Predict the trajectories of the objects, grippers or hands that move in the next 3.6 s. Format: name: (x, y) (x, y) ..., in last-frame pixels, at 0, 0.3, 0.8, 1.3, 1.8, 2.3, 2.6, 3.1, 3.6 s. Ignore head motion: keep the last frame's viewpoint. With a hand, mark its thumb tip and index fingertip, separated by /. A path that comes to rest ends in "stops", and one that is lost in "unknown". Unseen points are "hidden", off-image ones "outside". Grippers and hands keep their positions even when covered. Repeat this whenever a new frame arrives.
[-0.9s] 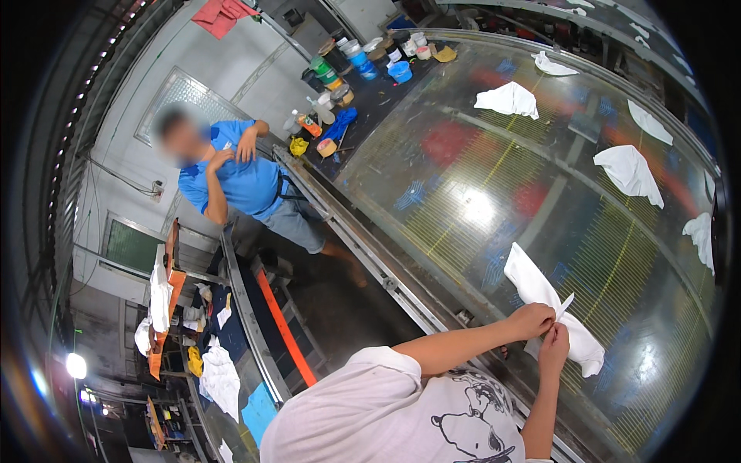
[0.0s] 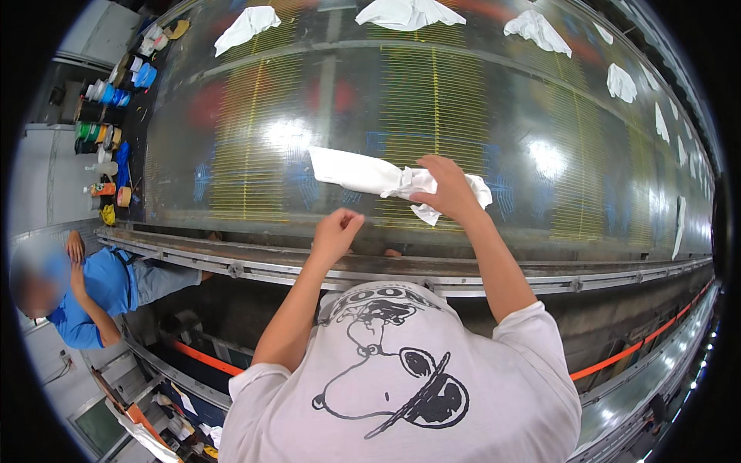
tied bundle of white fabric: (403, 182) (399, 180) (361, 248) (678, 265) (514, 422) (514, 422) (514, 422) hidden hidden
left hand: (361, 218)/(356, 221) (332, 237)/(342, 241) (307, 194)/(334, 184) (369, 203)/(392, 210) (310, 236)/(315, 232) (311, 244)/(306, 244) (312, 244)/(307, 244) (311, 247)/(307, 245) (317, 311)/(320, 309)
right hand: (415, 195)/(422, 165) (411, 196)/(415, 175) (413, 300)/(400, 274) (695, 291)/(695, 253) (494, 326)/(474, 329) (478, 251)/(477, 258) (506, 231)/(494, 234) unknown

